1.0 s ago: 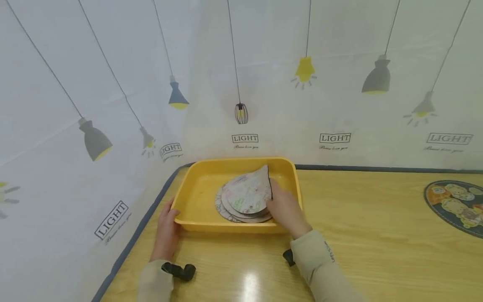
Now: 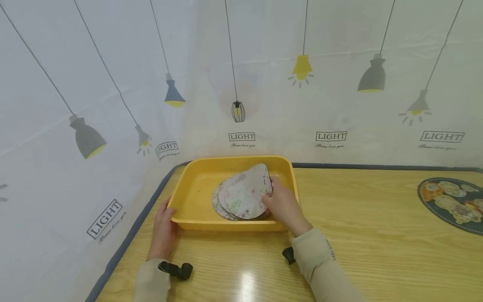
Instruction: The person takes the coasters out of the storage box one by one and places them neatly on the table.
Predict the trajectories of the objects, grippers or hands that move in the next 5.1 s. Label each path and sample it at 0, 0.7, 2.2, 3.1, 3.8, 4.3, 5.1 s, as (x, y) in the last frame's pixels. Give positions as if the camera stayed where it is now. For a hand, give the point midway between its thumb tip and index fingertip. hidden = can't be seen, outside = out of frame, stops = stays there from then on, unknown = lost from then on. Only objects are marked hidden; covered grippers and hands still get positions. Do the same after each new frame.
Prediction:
white floral round coaster: (246, 193) (246, 195) (249, 193) (251, 190) (251, 189) (252, 188) (252, 181)
right hand: (266, 185) (263, 186) (263, 184) (266, 181) (267, 181) (267, 179) (272, 175)

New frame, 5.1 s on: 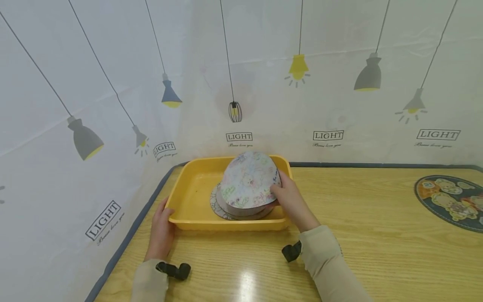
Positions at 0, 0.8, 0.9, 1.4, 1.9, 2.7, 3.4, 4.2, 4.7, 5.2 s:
white floral round coaster: (250, 180) (252, 175) (252, 175) (253, 174) (253, 174) (253, 174) (257, 171) (263, 169) (266, 168) (271, 168)
right hand: (270, 175) (273, 173) (273, 173) (273, 173) (274, 173) (274, 173) (279, 170) (283, 170) (287, 170) (292, 169)

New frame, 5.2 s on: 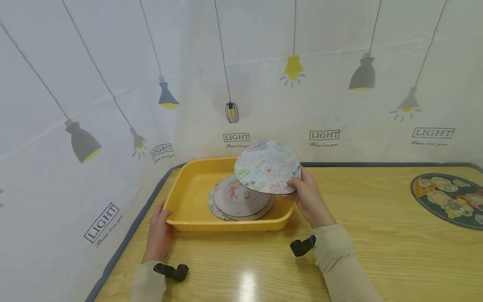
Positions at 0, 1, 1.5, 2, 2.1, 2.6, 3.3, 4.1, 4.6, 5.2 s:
white floral round coaster: (268, 168) (291, 167) (297, 172) (301, 175) (302, 175) (313, 173) (324, 170) (332, 174) (343, 175) (355, 178)
right hand: (289, 169) (310, 171) (315, 175) (317, 180) (318, 180) (326, 181) (333, 180) (340, 182) (349, 183) (359, 183)

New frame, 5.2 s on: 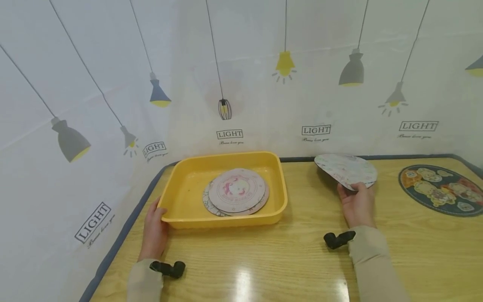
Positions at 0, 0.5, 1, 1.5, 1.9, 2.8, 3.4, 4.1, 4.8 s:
white floral round coaster: (346, 171) (354, 172) (358, 173) (365, 173) (369, 175) (370, 172) (368, 171) (368, 178) (367, 182)
right hand: (350, 176) (358, 177) (361, 178) (366, 180) (369, 179) (366, 177) (365, 177) (359, 174) (354, 171)

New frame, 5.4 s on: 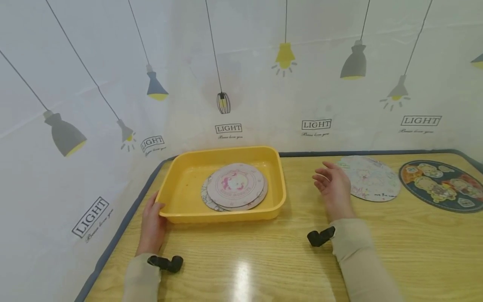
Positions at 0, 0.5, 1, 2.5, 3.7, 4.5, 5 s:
right hand: (322, 164) (301, 164) (283, 167) (264, 171) (245, 186) (250, 200) (244, 183)

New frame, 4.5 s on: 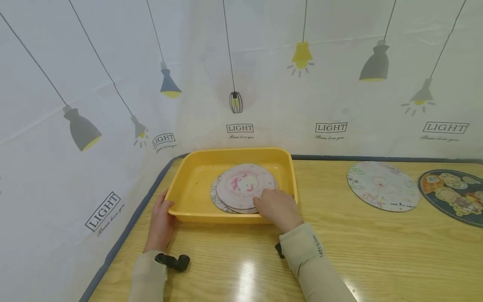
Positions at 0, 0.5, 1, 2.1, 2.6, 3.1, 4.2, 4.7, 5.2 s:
right hand: (260, 202) (255, 184) (255, 188) (260, 187) (257, 192) (262, 181) (263, 178) (266, 174) (269, 171)

